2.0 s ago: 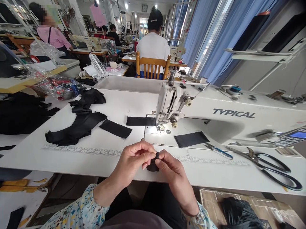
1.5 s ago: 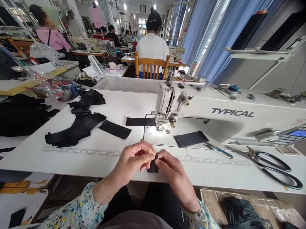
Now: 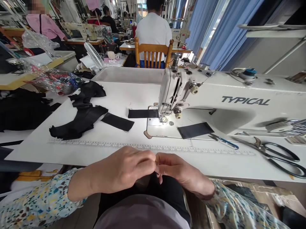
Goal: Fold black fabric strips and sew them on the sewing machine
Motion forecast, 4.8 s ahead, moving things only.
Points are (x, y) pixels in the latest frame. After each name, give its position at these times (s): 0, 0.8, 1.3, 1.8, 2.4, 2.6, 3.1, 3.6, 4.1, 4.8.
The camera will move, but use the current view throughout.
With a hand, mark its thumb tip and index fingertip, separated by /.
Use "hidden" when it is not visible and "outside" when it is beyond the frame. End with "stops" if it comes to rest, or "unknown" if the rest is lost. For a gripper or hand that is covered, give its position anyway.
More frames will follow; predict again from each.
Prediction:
black fabric strip: hidden (144, 166) (147, 164) (149, 164) (144, 163) (147, 164) (159, 165) (143, 159) (141, 156) (150, 148)
left hand: (150, 165)/(153, 179) (142, 141)/(140, 146) (141, 138)/(141, 144) (143, 137)/(140, 142) (142, 135)/(141, 140) (142, 138)/(143, 143) (102, 136)/(107, 141) (60, 168)/(61, 150) (142, 144)/(144, 146) (150, 157)/(154, 156)
right hand: (153, 170)/(156, 174) (153, 157)/(152, 154) (158, 150)/(155, 149) (155, 150)/(154, 154) (154, 153)/(156, 156) (159, 144)/(152, 145) (163, 148)/(166, 156) (148, 145)/(147, 150) (156, 144)/(152, 149) (157, 145)/(156, 153)

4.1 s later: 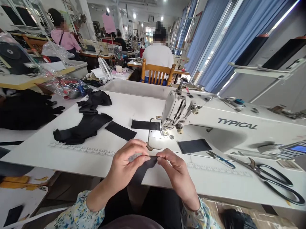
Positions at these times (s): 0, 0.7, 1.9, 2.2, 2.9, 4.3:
black fabric strip: (145, 167) (153, 160) (144, 160) (87, 206) (148, 156) (144, 141)
left hand: (147, 155)/(149, 157) (152, 169)/(158, 168) unknown
right hand: (159, 156)/(155, 161) (160, 157)/(158, 166) (149, 160)/(149, 167) (111, 192)/(108, 202) (160, 148)/(161, 158) (167, 157)/(160, 147)

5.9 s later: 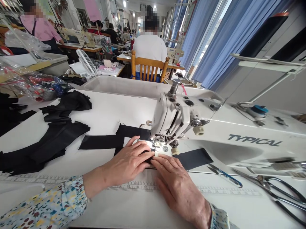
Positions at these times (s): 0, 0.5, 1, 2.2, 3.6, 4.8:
black fabric strip: (134, 158) (133, 159) (134, 155) (134, 151) stops
left hand: (148, 161)/(155, 157) (151, 163)/(156, 158) (149, 159)/(157, 153) (148, 156)/(156, 152) (148, 153)/(156, 152) (146, 159)/(154, 158)
right hand: (159, 178)/(150, 163) (158, 178)/(150, 164) (158, 173)/(150, 161) (158, 171)/(150, 159) (157, 170)/(149, 158) (162, 167)/(150, 158)

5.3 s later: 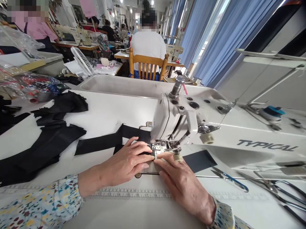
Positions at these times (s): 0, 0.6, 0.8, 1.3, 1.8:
left hand: (146, 162)/(156, 161) (147, 164)/(157, 161) (147, 162)/(157, 158) (147, 157)/(156, 154) (148, 164)/(155, 157)
right hand: (164, 171)/(154, 164) (163, 171)/(152, 164) (163, 169)/(154, 166) (163, 163)/(154, 158) (162, 163)/(153, 155)

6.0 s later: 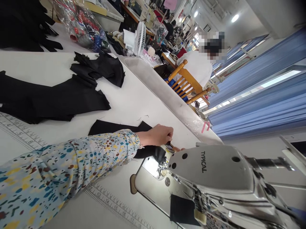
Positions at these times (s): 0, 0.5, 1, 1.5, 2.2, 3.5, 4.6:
black fabric strip: (144, 127) (131, 87) (132, 134) (117, 122) outside outside outside
black fabric strip: (112, 128) (112, 128) (116, 126) (103, 124) outside outside outside
blue-handled thread snips: hidden (200, 219) (134, 154) (136, 144) hidden (127, 222) hidden
left hand: (170, 137)/(169, 139) (153, 71)/(152, 82) (135, 136)/(140, 133) (127, 119)/(126, 121) outside outside outside

